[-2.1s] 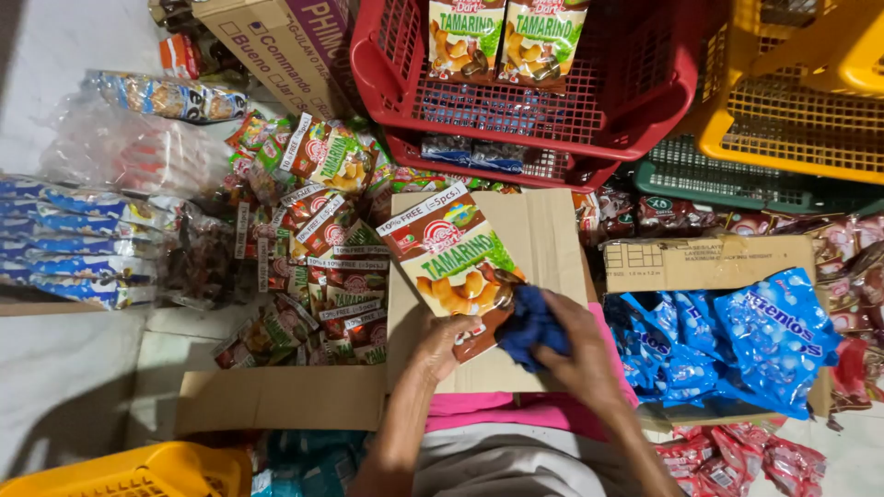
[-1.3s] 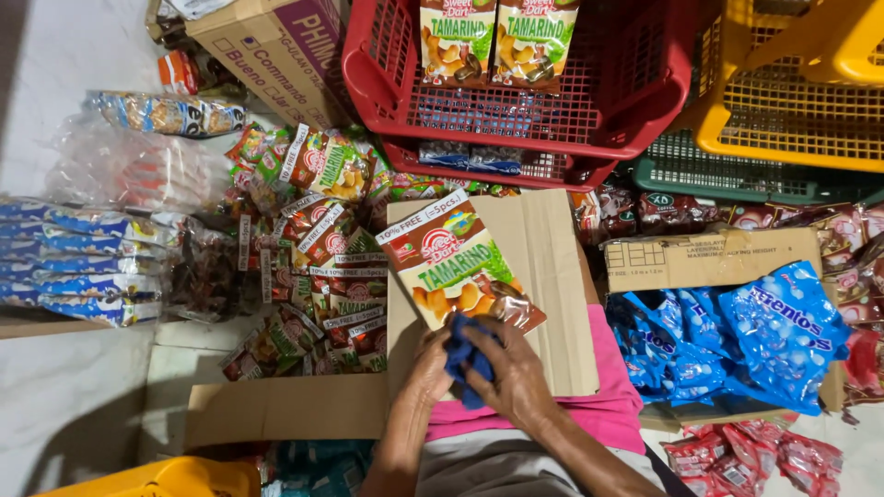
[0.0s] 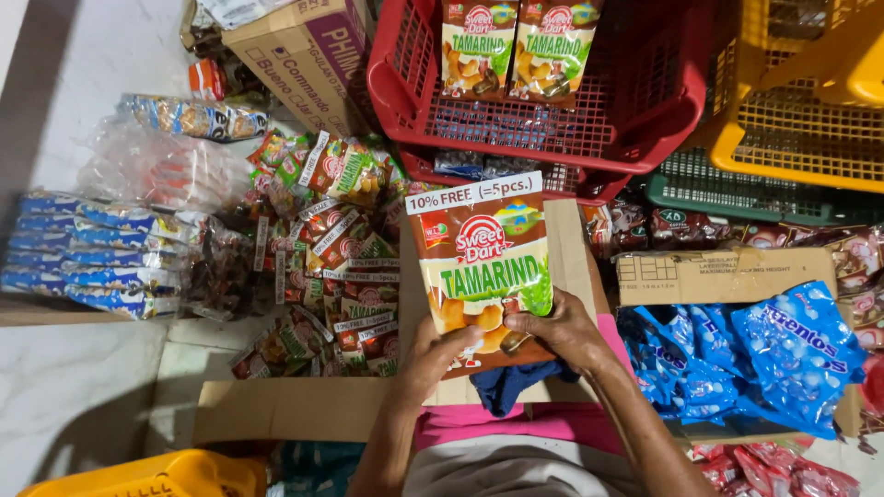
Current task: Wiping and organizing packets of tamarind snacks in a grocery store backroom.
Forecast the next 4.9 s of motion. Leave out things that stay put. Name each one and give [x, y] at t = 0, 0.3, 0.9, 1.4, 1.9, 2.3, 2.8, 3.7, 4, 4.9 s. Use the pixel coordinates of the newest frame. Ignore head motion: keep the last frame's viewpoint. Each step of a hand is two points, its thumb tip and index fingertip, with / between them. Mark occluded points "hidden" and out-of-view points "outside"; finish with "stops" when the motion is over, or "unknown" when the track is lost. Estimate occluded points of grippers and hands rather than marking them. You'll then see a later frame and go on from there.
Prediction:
tamarind snack packet: [482, 273] [480, 275] [481, 278] [460, 284] [411, 290] [407, 293] [466, 294] [477, 327] [477, 309] [476, 324]
dark blue cloth: [514, 384] [514, 384] [514, 384] [514, 384] [514, 384] [535, 356] [449, 353] [453, 253] [491, 318] [506, 309]
left hand: [476, 332]/[480, 306] [465, 318]/[468, 300] [480, 317]/[474, 308] [437, 291]/[442, 296] [413, 314]/[436, 304] [403, 316]/[425, 298] [423, 326]/[457, 314] [466, 379]/[456, 349] [450, 357]/[455, 337] [454, 367]/[455, 346]
right hand: [509, 322]/[509, 301] [505, 324]/[508, 303] [501, 321]/[502, 306] [501, 337]/[493, 307] [474, 407]/[452, 357] [562, 372]/[553, 351] [466, 391]/[450, 362] [466, 257]/[450, 245] [517, 325]/[499, 298] [474, 295]/[477, 278]

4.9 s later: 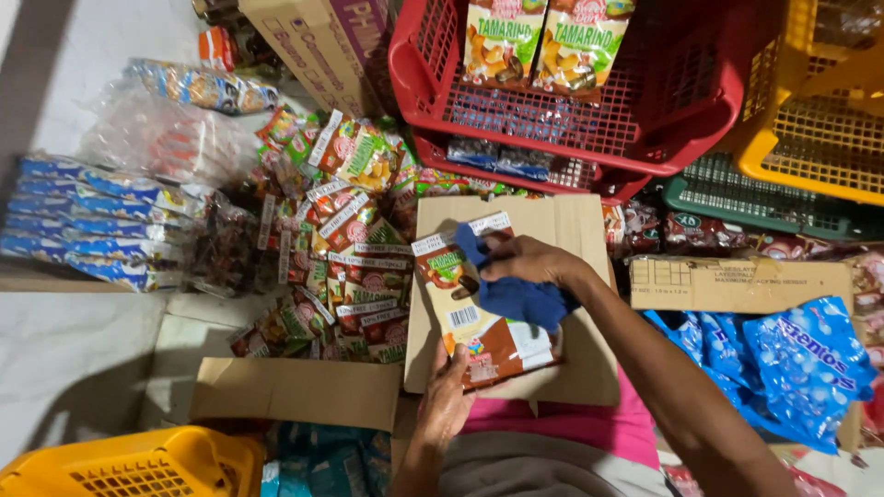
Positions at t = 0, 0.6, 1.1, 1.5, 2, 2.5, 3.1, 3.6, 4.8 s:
tamarind snack packet: [483, 304] [474, 289] [489, 298] [452, 249] [576, 222] [680, 216] [666, 242] [665, 247] [471, 277]
dark blue cloth: [518, 287] [542, 354] [503, 392] [570, 309] [570, 300] [570, 288] [570, 288] [570, 288] [566, 308]
left hand: [461, 346]/[462, 325] [472, 346]/[462, 320] [466, 354]/[466, 353] [439, 312]/[426, 282] [500, 372]/[483, 325] [452, 417]/[446, 418] [446, 416]/[448, 412] [472, 385]/[476, 370] [452, 303]/[460, 281]
right hand: [484, 275]/[486, 259] [538, 362]/[536, 337] [484, 425]/[478, 400] [562, 326]/[567, 292] [606, 252]/[601, 232] [703, 243]/[693, 223] [688, 263]/[675, 247] [686, 272]/[670, 257] [559, 287]/[557, 265]

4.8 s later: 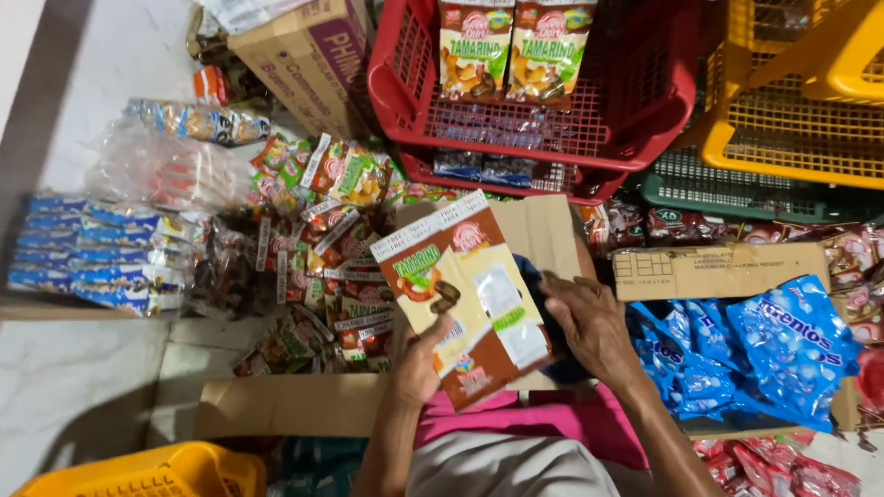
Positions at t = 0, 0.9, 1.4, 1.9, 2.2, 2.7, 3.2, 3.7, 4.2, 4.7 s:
tamarind snack packet: [464, 300] [476, 323] [473, 329] [471, 319] [472, 313] [461, 306] [433, 290] [532, 302] stops
dark blue cloth: [552, 324] [526, 316] [521, 324] [527, 364] [527, 401] [533, 389] [548, 375] [568, 434] stops
left hand: [446, 325]/[454, 304] [464, 326]/[458, 314] [465, 329]/[456, 312] [452, 313]/[445, 306] [453, 306]/[423, 315] [438, 300]/[435, 301] [400, 290]/[397, 287] [532, 386]/[516, 337] [436, 359]/[447, 333] [436, 365]/[439, 344]
right hand: [548, 305]/[546, 284] [498, 280]/[496, 249] [491, 294]/[472, 268] [505, 340]/[496, 311] [508, 391]/[500, 357] [517, 422]/[506, 390] [538, 349]/[541, 305] [563, 325]/[532, 310] [589, 315]/[544, 292] [556, 327]/[546, 307]

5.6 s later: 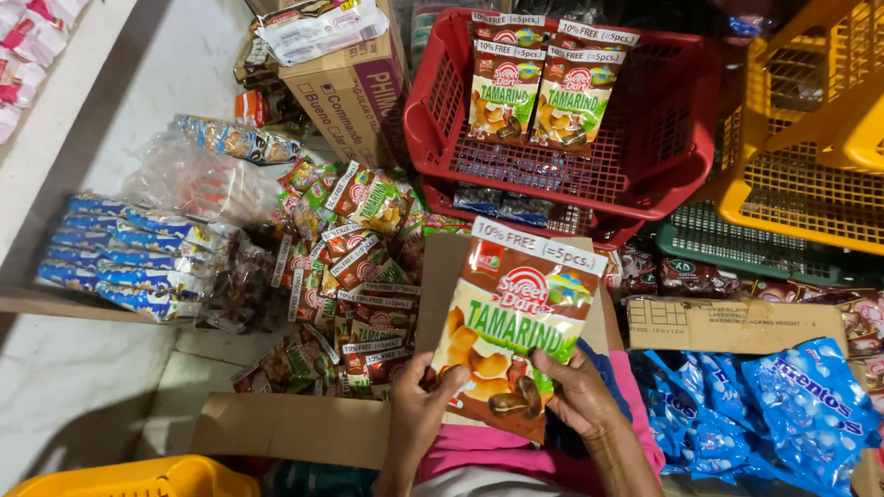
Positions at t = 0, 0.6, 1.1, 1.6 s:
tamarind snack packet: [517, 329] [495, 325] [546, 245] [596, 100]
left hand: [461, 371]/[454, 356] [465, 342]/[467, 330] [502, 248]/[503, 240] [548, 122]/[546, 111]
right hand: [539, 355]/[528, 341] [527, 335]/[521, 310] [589, 263]/[585, 244] [606, 140]/[610, 130]

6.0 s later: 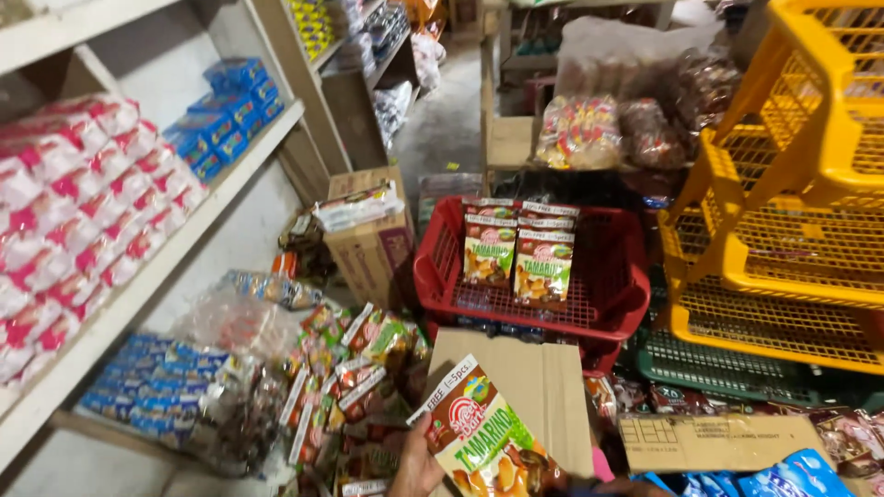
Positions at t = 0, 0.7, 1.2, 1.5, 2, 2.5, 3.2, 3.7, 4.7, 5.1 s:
tamarind snack packet: [486, 439] [485, 433] [491, 434] [513, 422] [474, 418] [489, 446] [471, 388] [461, 379] [486, 422] [478, 412]
dark blue cloth: hidden [509, 395] [487, 381] [471, 385] [501, 437] [546, 440] [610, 449] [529, 486] outside [538, 468]
left hand: [426, 408]/[447, 403] [426, 389]/[456, 380] [422, 383]/[459, 377] [426, 382]/[460, 378] [414, 399]/[440, 392] [457, 454]/[463, 439] [450, 400]/[447, 383] [437, 395]/[432, 378] [477, 437]/[482, 435] [476, 451]/[473, 434]

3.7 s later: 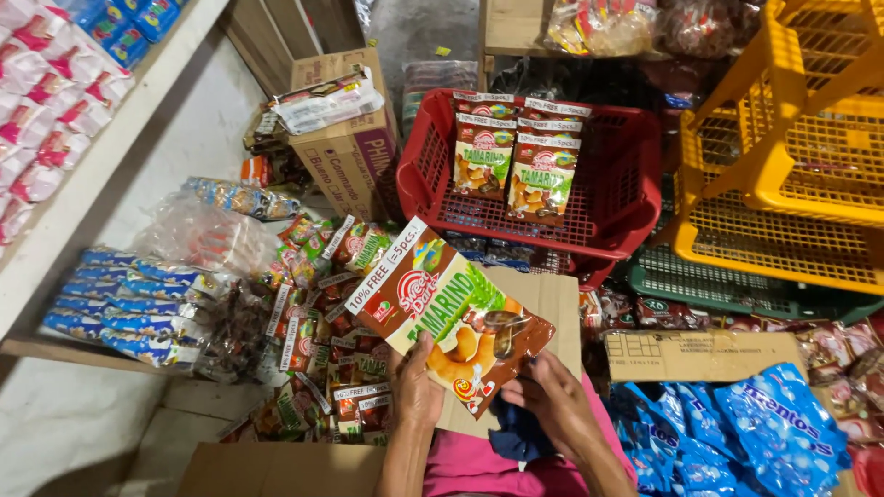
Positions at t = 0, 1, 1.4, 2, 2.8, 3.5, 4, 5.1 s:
tamarind snack packet: [450, 318] [476, 358] [467, 344] [458, 340] [467, 337] [468, 338] [474, 346] [479, 353]
dark blue cloth: [522, 425] [521, 432] [530, 402] [547, 389] [519, 384] [469, 384] [486, 366] [521, 335]
left hand: [424, 337]/[417, 316] [467, 375]/[472, 369] [465, 385]/[462, 365] [465, 380]/[455, 358] [464, 374]/[470, 364] [473, 395]/[477, 384] [434, 363]/[468, 371] [476, 392]/[460, 368]
right hand: [534, 367]/[528, 346] [534, 362]/[519, 371] [511, 405]/[521, 395] [556, 405]/[553, 356] [516, 405]/[507, 366] [477, 389]/[464, 346] [474, 415]/[465, 367] [505, 331]/[510, 300]

